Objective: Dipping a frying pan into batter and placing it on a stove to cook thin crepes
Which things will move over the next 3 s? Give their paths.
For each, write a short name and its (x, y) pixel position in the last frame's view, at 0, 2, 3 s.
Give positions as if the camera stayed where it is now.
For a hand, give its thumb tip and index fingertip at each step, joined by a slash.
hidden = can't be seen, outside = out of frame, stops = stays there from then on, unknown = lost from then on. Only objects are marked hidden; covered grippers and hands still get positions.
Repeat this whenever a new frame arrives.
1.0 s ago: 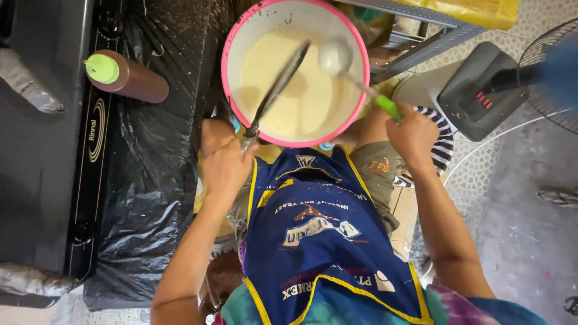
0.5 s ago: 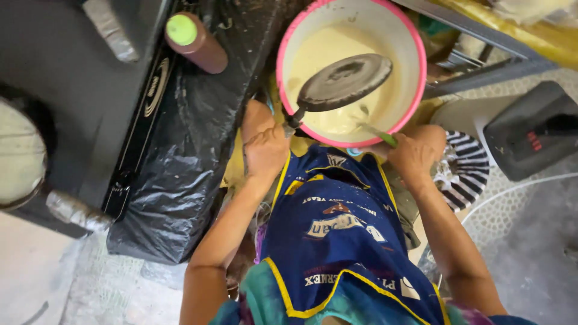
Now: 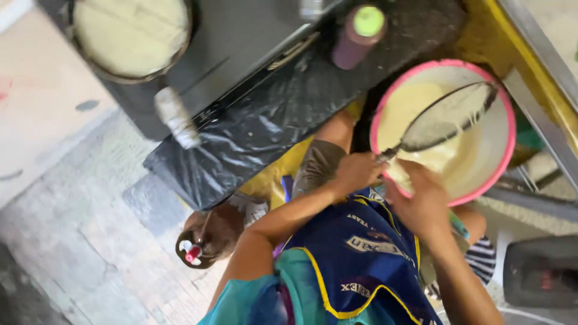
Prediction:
frying pan with foil-wrapped handle: (449, 116) hidden (230, 46)
frying pan with foil-wrapped handle: (131, 34) outside outside
right hand: (380, 181)/(393, 163) outside (418, 142)/(382, 154)

